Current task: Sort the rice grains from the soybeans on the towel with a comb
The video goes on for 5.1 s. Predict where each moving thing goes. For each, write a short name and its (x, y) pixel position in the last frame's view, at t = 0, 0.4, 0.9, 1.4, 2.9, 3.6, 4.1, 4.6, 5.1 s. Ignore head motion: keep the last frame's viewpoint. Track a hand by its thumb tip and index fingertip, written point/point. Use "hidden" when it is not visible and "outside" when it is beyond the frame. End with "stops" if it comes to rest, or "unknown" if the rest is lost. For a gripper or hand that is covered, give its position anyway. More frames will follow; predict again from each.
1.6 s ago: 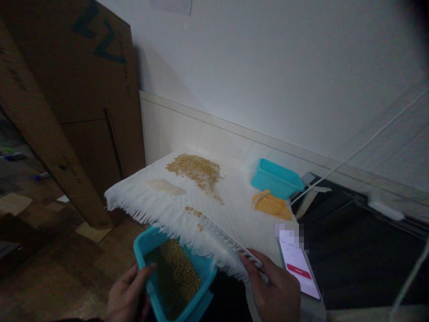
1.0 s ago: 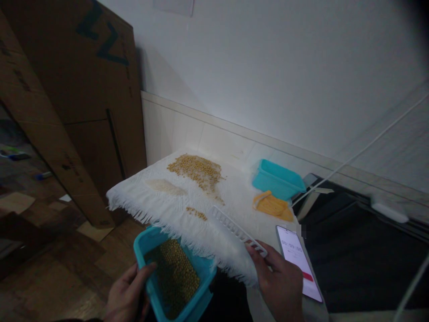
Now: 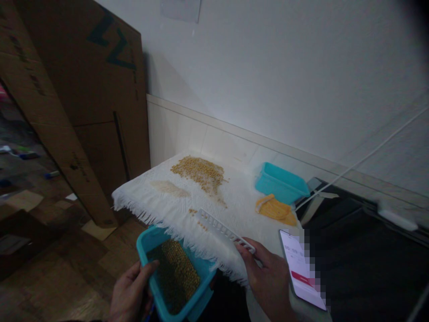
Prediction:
white plastic comb: (226, 233) (221, 241) (234, 231) (236, 235) (233, 238) (222, 231) (216, 248) (227, 230) (218, 225)
right hand: (242, 246)/(236, 243) (239, 255)/(232, 252) (248, 243)/(246, 240) (250, 249)/(247, 246) (247, 253)/(244, 250) (237, 243)/(234, 241) (234, 261)/(230, 255) (242, 244)/(239, 240) (233, 236)/(229, 234)

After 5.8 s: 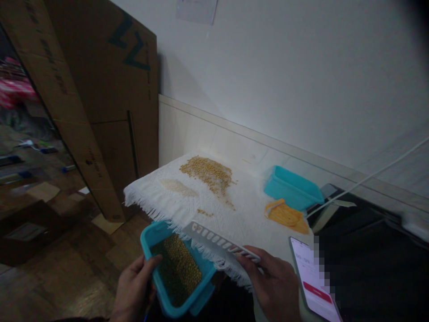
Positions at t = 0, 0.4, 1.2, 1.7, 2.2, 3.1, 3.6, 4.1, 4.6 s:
white plastic comb: (223, 244) (235, 231) (239, 223) (235, 225) (228, 232) (228, 220) (224, 221) (207, 232) (212, 229)
teal plastic tub with beans: (178, 267) (178, 267) (178, 268) (178, 267) (178, 268) (173, 265) (172, 264) (168, 259) (167, 258)
left hand: (162, 255)/(161, 270) (162, 255)/(161, 269) (163, 253)/(161, 268) (162, 256)/(161, 267) (162, 255)/(161, 270) (157, 251)/(154, 270) (156, 249)/(153, 265) (152, 247)/(147, 263) (150, 246)/(149, 262)
right hand: (243, 253)/(237, 250) (253, 242)/(248, 241) (252, 236)/(250, 233) (251, 237)/(247, 235) (246, 245)/(241, 243) (242, 232)/(239, 230) (240, 233)/(237, 231) (226, 239)/(220, 239) (228, 239)/(222, 236)

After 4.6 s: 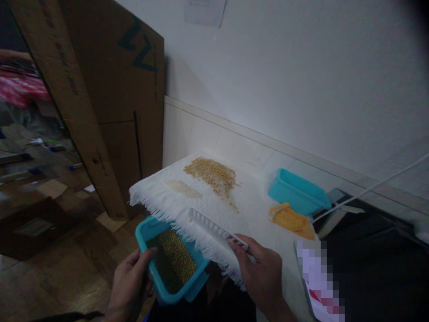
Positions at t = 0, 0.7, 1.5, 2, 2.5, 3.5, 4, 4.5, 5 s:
white plastic comb: (218, 232) (256, 217) (257, 208) (260, 218) (265, 223) (265, 229) (266, 236) (254, 231) (244, 247)
teal plastic tub with beans: (172, 259) (176, 260) (180, 263) (182, 263) (183, 264) (187, 268) (189, 269) (192, 271) (193, 273)
left hand: (156, 246)/(154, 263) (162, 248)/(158, 263) (165, 252)/(162, 264) (168, 254)/(164, 267) (169, 253)/(165, 266) (175, 257)/(168, 271) (176, 257)/(171, 269) (179, 258)/(174, 272) (180, 259)/(175, 273)
right hand: (234, 242)/(228, 240) (267, 234)/(265, 229) (272, 221)/(269, 218) (277, 229)/(273, 225) (281, 234)/(278, 230) (284, 242)/(280, 238) (283, 248)/(280, 245) (271, 244)/(266, 241) (263, 261)/(255, 258)

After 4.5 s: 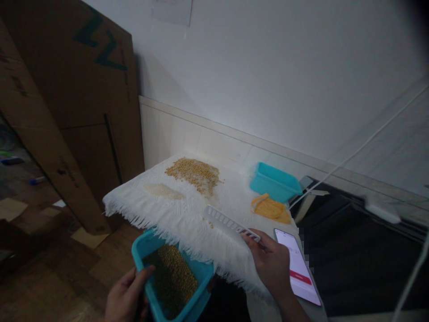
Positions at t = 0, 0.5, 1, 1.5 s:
white plastic comb: (231, 225) (220, 242) (233, 222) (223, 242)
right hand: (246, 235)/(243, 233) (237, 253)/(231, 251) (247, 237)/(245, 234) (239, 252)/(233, 249)

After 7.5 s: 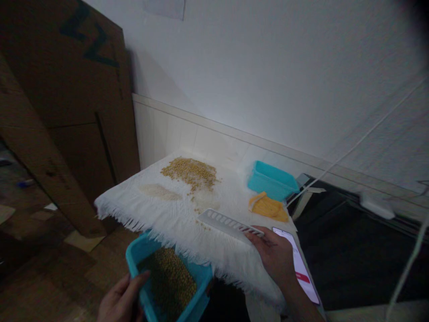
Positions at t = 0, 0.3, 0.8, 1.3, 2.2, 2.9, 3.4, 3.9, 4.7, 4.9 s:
white plastic comb: (231, 225) (244, 241) (219, 250) (193, 264) (209, 207) (214, 211) (213, 219) (210, 224) (197, 232) (192, 237)
teal plastic tub with beans: (169, 279) (169, 280) (167, 280) (163, 279) (160, 277) (159, 277) (159, 278) (160, 278) (153, 277) (153, 276)
left hand: (152, 270)/(149, 283) (152, 271)/(148, 287) (150, 270)/(146, 284) (145, 269)/(142, 285) (143, 268)/(139, 286) (142, 268)/(137, 285) (142, 268)/(137, 286) (142, 268)/(139, 285) (134, 265)/(132, 282) (132, 265)/(132, 283)
right hand: (250, 232)/(246, 231) (261, 261)/(253, 255) (234, 266)/(227, 256) (226, 282)/(211, 271) (224, 216)/(220, 213) (228, 219)/(226, 217) (227, 229)/(224, 228) (225, 236)/(221, 233) (211, 242)/(206, 237) (207, 249)/(199, 243)

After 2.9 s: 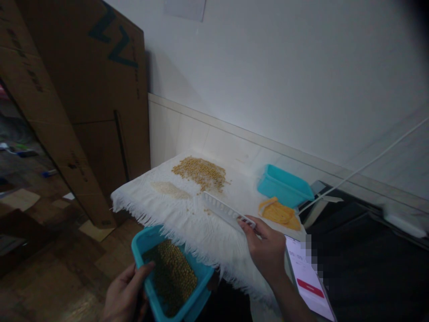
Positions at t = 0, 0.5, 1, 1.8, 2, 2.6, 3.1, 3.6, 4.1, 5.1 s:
white plastic comb: (228, 213) (226, 221) (224, 226) (212, 232) (206, 237) (207, 221) (223, 192) (215, 193) (215, 199) (210, 215)
teal plastic tub with beans: (172, 273) (173, 273) (173, 274) (166, 272) (166, 271) (163, 269) (160, 266) stops
left hand: (157, 262)/(151, 279) (157, 262)/(151, 279) (157, 262)/(153, 278) (149, 259)/(146, 275) (147, 258)/(146, 275) (146, 257)/(142, 275) (144, 255)/(140, 271) stops
right hand: (243, 222)/(240, 220) (241, 232)/(237, 230) (240, 239)/(235, 236) (225, 243)/(220, 238) (222, 251)/(214, 244) (220, 233)/(215, 229) (235, 202)/(234, 199) (228, 199)/(226, 197) (228, 206)/(226, 204) (223, 225)/(221, 222)

